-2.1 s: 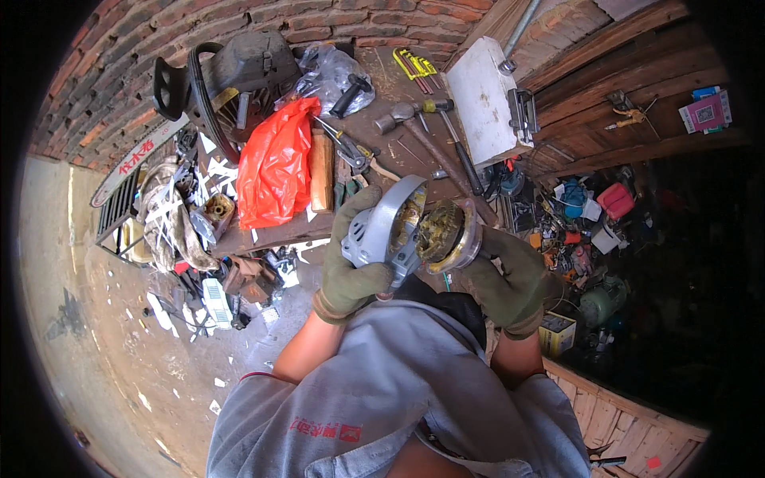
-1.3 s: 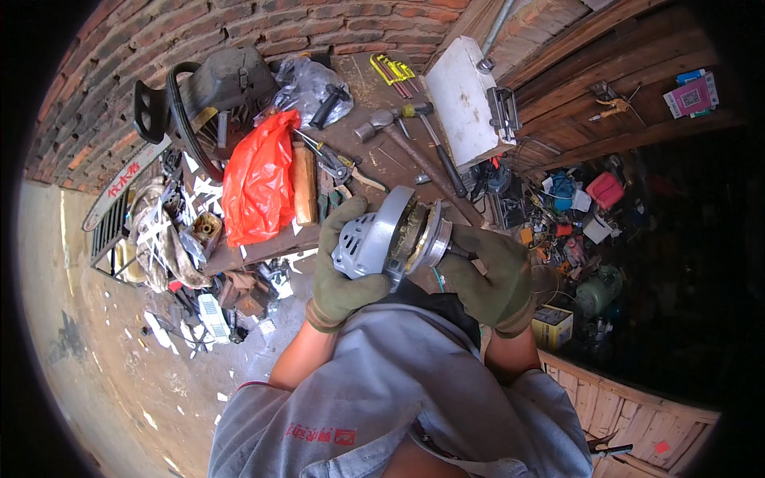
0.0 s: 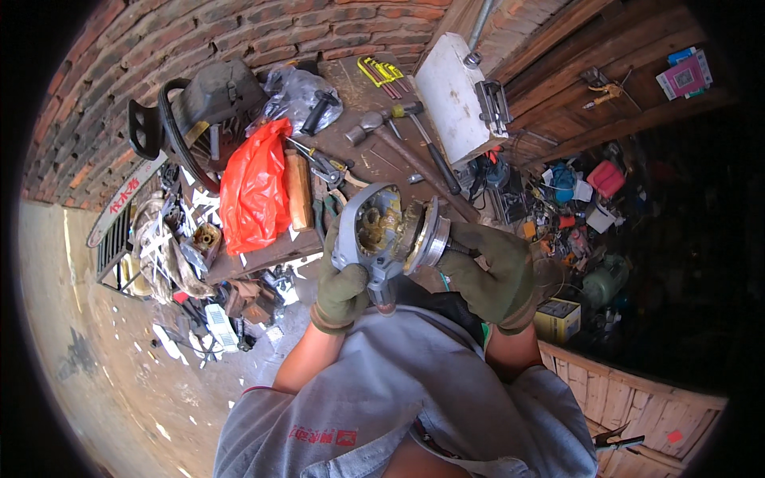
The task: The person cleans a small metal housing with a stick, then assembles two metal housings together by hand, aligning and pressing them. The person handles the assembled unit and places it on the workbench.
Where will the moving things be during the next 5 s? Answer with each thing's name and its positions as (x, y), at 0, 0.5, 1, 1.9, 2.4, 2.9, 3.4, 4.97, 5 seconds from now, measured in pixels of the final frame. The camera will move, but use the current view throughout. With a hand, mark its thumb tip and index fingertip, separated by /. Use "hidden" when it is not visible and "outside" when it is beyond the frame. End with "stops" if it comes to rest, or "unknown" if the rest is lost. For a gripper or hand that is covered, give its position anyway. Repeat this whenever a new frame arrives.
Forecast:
grey gear housing with attached motor rotor: (372, 237) (371, 240) (376, 246) (382, 247) (385, 246) (382, 241) (377, 238) (398, 255) (398, 255)
metal cover with greasy gear and spindle: (426, 237) (436, 240) (441, 242) (421, 233) (422, 231) (420, 229) (417, 223) (428, 247) (428, 247)
left hand: (359, 273)/(363, 205) (334, 268)/(363, 214) (326, 267)/(371, 217) (392, 276)/(374, 213) (397, 274)/(379, 215) (392, 269)/(379, 211) (385, 268)/(371, 206) (432, 297)/(399, 197) (432, 297)/(399, 198)
right hand: (450, 255)/(443, 239) (458, 261)/(456, 235) (458, 264)/(459, 239) (442, 257)/(445, 232) (436, 251)/(442, 226) (436, 248)/(442, 228) (438, 230)/(444, 239) (442, 250)/(439, 241) (443, 250)/(440, 241)

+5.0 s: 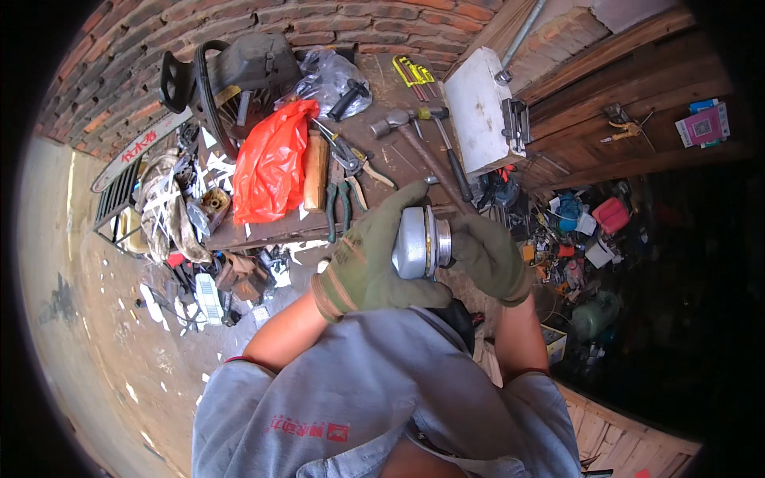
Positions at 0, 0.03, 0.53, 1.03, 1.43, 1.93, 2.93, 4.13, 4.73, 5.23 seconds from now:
grey gear housing with attached motor rotor: (410, 244) (410, 244) (402, 251) (378, 245) (351, 237) (353, 232) (351, 228) (361, 235) (387, 261) (387, 261)
metal cover with greasy gear and spindle: (439, 243) (439, 243) (428, 245) (404, 241) (338, 198) (342, 195) (339, 196) (349, 199) (381, 224) (381, 225)
left hand: (436, 291)/(421, 189) (436, 291)/(421, 190) (432, 286)/(417, 200) (410, 275)/(394, 201) (313, 204)/(351, 171) (315, 194)/(349, 170) (312, 189)/(351, 180) (309, 196)/(357, 177) (347, 212)/(396, 201) (347, 213)/(394, 198)
right hand: (452, 247)/(450, 240) (453, 247)/(450, 239) (435, 254)/(441, 239) (416, 240)/(423, 231) (430, 282)/(433, 242) (429, 286)/(436, 248) (435, 276)/(440, 238) (472, 291)/(461, 250) (375, 198)/(378, 191) (368, 208)/(377, 204)

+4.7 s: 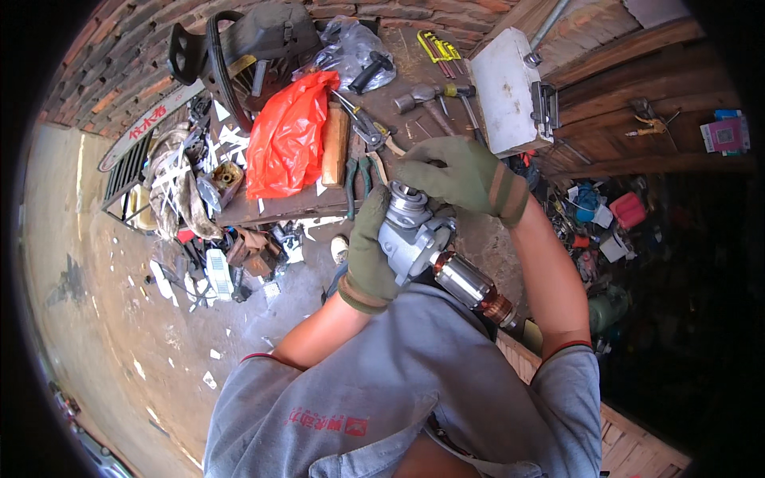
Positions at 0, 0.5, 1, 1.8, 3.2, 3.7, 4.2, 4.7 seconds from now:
grey gear housing with attached motor rotor: (412, 244) (412, 244) (413, 246) (416, 249) (406, 278) (415, 277) (421, 278) (426, 281)
metal cover with greasy gear and spindle: (408, 203) (406, 204) (409, 207) (422, 198) (467, 237) (467, 236) (444, 235) (425, 243)
left hand: (372, 189)/(424, 180) (371, 190)/(422, 177) (371, 191)/(424, 186) (348, 203)/(432, 180) (326, 227)/(425, 202) (334, 228)/(427, 204) (334, 254)/(431, 200) (367, 239)/(441, 200)
right hand: (402, 176)/(404, 168) (395, 186)/(402, 182) (400, 181)/(405, 176) (438, 158)/(427, 162) (474, 216)/(461, 178) (472, 233)/(465, 180) (467, 198)/(457, 185) (442, 229)/(447, 201)

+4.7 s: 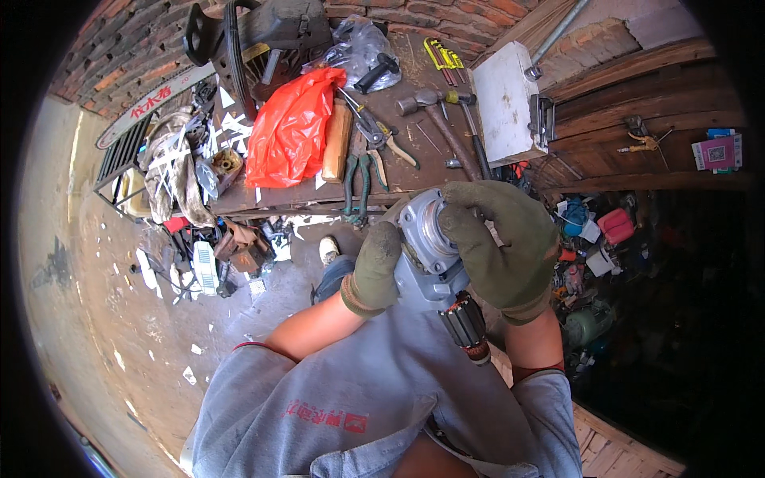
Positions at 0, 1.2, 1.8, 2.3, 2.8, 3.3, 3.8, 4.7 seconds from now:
grey gear housing with attached motor rotor: (428, 270) (428, 267) (417, 231) (402, 215) (411, 214) (420, 207) (449, 207) (485, 212)
metal cover with greasy gear and spindle: (433, 229) (430, 220) (430, 206) (420, 201) (429, 199) (441, 198) (471, 201) (497, 195)
left hand: (375, 223)/(444, 195) (435, 247)/(445, 193) (442, 248)/(436, 181) (438, 224)/(410, 171) (442, 229)/(419, 165) (451, 226)/(424, 166) (479, 230)/(457, 169) (518, 215)/(488, 172)
right hand: (450, 216)/(455, 190) (451, 220)/(455, 200) (447, 212)/(462, 200) (430, 180)/(439, 199) (436, 179)/(429, 172) (443, 187)/(441, 175) (474, 183)/(470, 182) (506, 176)/(498, 187)

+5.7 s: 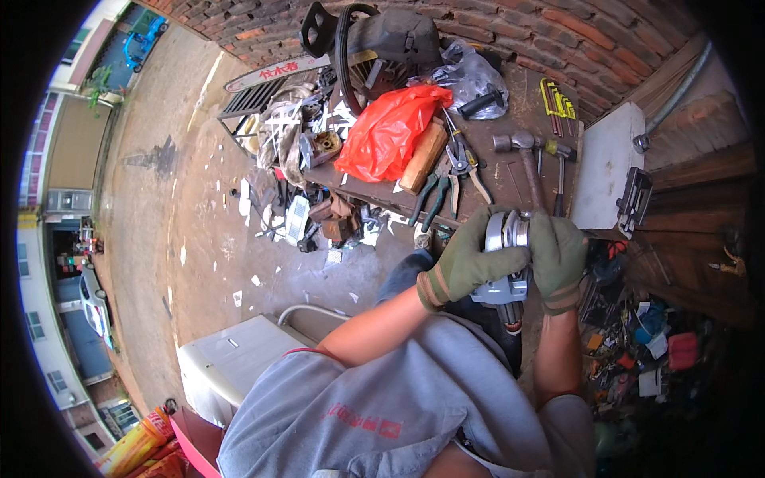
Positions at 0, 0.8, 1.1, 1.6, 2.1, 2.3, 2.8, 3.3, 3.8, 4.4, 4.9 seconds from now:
grey gear housing with attached motor rotor: (500, 265) (488, 229) (485, 211) (474, 182) (494, 190) (504, 176) (509, 166) stops
metal cover with greasy gear and spindle: (518, 234) (526, 215) (558, 211) (562, 317) (540, 276) (529, 254) (522, 239) (539, 250) (543, 268) (429, 170) (322, 122)
grey gear housing without rotor: (320, 147) (320, 147) (320, 147) (320, 147) (320, 147) (320, 147) (320, 147) (320, 147) (320, 147) (313, 151) (305, 189)
left hand: (526, 258)/(516, 214) (460, 201)/(494, 190) (426, 175)/(496, 176) (409, 151)/(499, 155) (462, 156)/(494, 173) (474, 138)/(500, 156) (479, 134)/(489, 139) (439, 183)/(435, 166) (325, 181)/(292, 137) (317, 172)/(294, 134) (307, 214)/(285, 163)
right hand: (539, 211)/(532, 234) (536, 204)/(536, 190) (521, 223)/(551, 186) (511, 293)/(531, 290) (508, 266)/(530, 255) (501, 248)/(527, 238) (505, 237)/(526, 226) (515, 248)/(538, 232) (518, 262)/(540, 251) (446, 183)/(409, 188) (325, 129)/(317, 150)

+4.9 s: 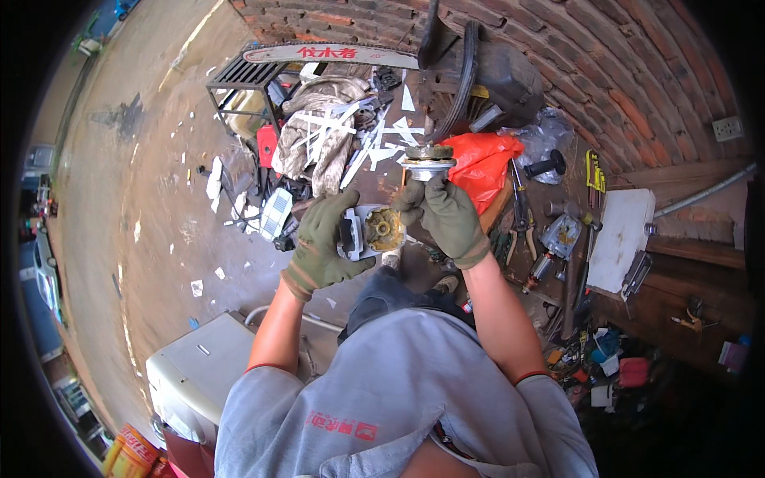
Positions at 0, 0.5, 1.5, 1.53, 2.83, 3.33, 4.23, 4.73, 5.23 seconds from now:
metal cover with greasy gear and spindle: (427, 163) (373, 83) (540, 192) (553, 208) (607, 361) (594, 365) (591, 348) stops
grey gear housing without rotor: (373, 231) (333, 224) (456, 211) (472, 220) (546, 340) (556, 341) (561, 335) (567, 335) (566, 339)
left hand: (367, 258)/(353, 193) (344, 248)/(305, 206) (444, 256)/(409, 203) (445, 257)/(426, 213) (538, 350)/(564, 316) (540, 367)/(571, 323) (555, 364)/(584, 317) (569, 359)/(587, 320) (573, 357)/(585, 328)
right hand: (437, 178)/(407, 191) (384, 91)/(361, 108) (543, 210)/(498, 175) (555, 222)/(513, 185) (615, 382)/(620, 350) (600, 382)/(604, 356) (590, 368)/(596, 360) (596, 367)/(602, 366) (594, 369)/(611, 363)

